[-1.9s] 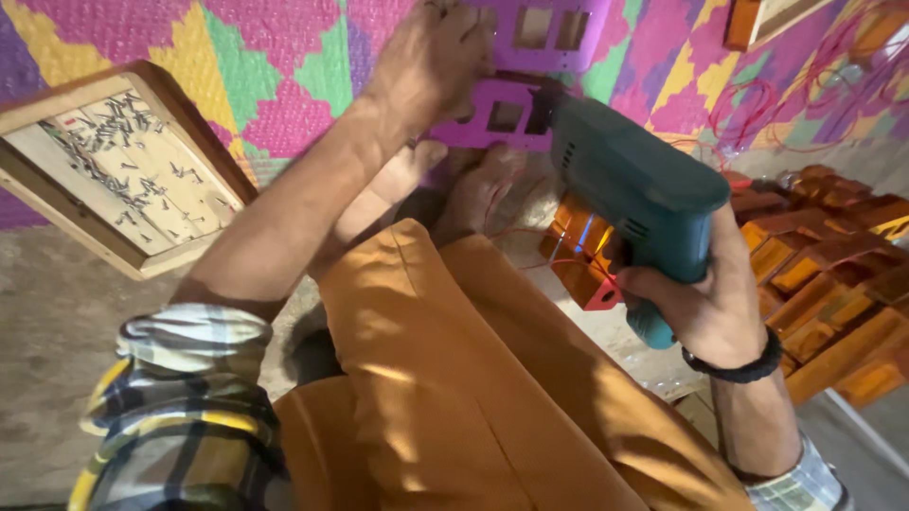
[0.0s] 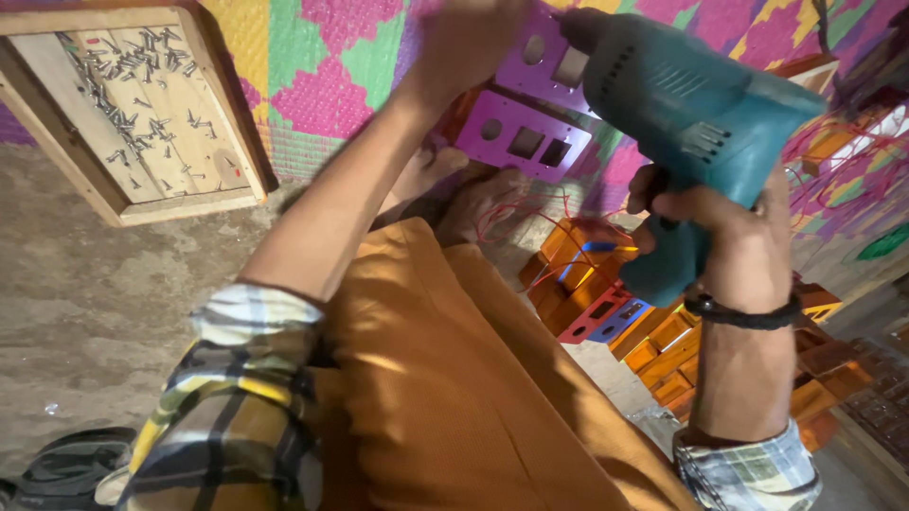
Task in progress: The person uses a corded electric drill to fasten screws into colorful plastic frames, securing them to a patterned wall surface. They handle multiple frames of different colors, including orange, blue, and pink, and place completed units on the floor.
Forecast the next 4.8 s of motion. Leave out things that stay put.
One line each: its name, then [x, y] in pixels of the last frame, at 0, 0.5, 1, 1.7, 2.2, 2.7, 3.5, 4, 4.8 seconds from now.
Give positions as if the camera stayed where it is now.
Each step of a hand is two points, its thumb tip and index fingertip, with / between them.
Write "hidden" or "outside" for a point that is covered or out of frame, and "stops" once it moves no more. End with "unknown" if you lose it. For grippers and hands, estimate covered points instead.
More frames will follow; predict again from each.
teal electric drill: [689, 114] [692, 93] [710, 166] [704, 199] [701, 179] [730, 147] [734, 160] [706, 173] [634, 332]
wooden box with purple faceplate: [557, 60] [557, 60] [557, 60] [557, 60] [557, 60] [557, 60] outside hidden hidden
wooden box with purple faceplate: [520, 138] [520, 138] [520, 138] [520, 138] [520, 138] [520, 138] [648, 17] outside hidden
wooden box with blue faceplate: [619, 318] [619, 318] [619, 318] [619, 318] [619, 318] [619, 318] [619, 318] [619, 318] [694, 233]
wooden box with red faceplate: [592, 314] [592, 314] [592, 314] [592, 314] [592, 314] [592, 314] [592, 314] [592, 314] [651, 260]
left hand: [526, 4]/[519, 16] [540, 23]/[543, 9] outside/[447, 21] [255, 55]/outside outside outside [580, 90]/outside outside [671, 281]/[695, 287]
right hand: [675, 195]/[679, 136] [688, 172]/[691, 95] [709, 215]/[712, 176] [690, 236]/[708, 200] [687, 207]/[727, 172] [716, 188]/[744, 142] [716, 197]/[728, 166] [695, 214]/[722, 175] [617, 362]/[676, 308]

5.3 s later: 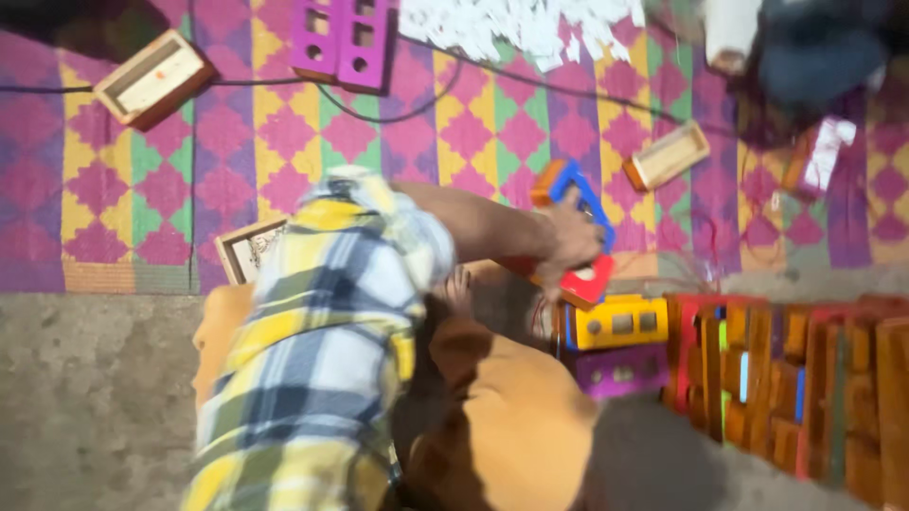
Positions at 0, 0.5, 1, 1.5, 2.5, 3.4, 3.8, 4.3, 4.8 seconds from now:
teal electric drill: [541, 332] [534, 313] [499, 286] [482, 251] hidden [464, 255] [470, 257] [458, 251] [459, 252]
wooden box with blue faceplate: [578, 203] [378, 154] [413, 205] [413, 189] [403, 198] stops
wooden box with red faceplate: [571, 273] [394, 209] [408, 249] [403, 226] [397, 233] stops
left hand: [545, 302]/[570, 267] [406, 253]/[413, 182] [413, 273]/[431, 228] [425, 237]/[434, 211] [407, 263]/[411, 253] [427, 243]/[432, 244] [434, 248]/[435, 253] stops
right hand: [536, 399]/[559, 359] [533, 358]/[552, 311] [509, 321]/[517, 277] [493, 291]/[491, 239] unknown

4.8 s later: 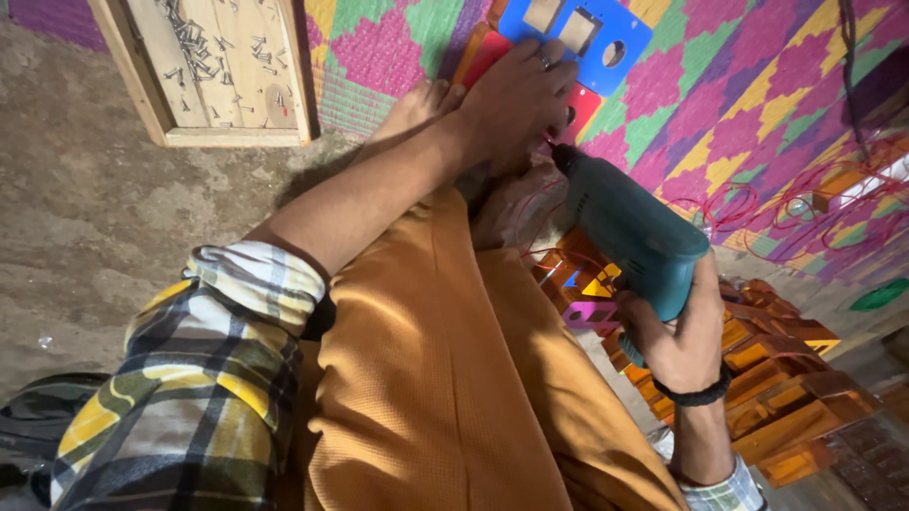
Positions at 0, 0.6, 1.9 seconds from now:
teal electric drill: [636, 231] [631, 219] [679, 202]
left hand: [552, 129]/[547, 132] [543, 141]/[543, 134] [579, 85]/[588, 77]
right hand: [633, 297]/[659, 237] [625, 285]/[643, 218] [663, 270]/[696, 202]

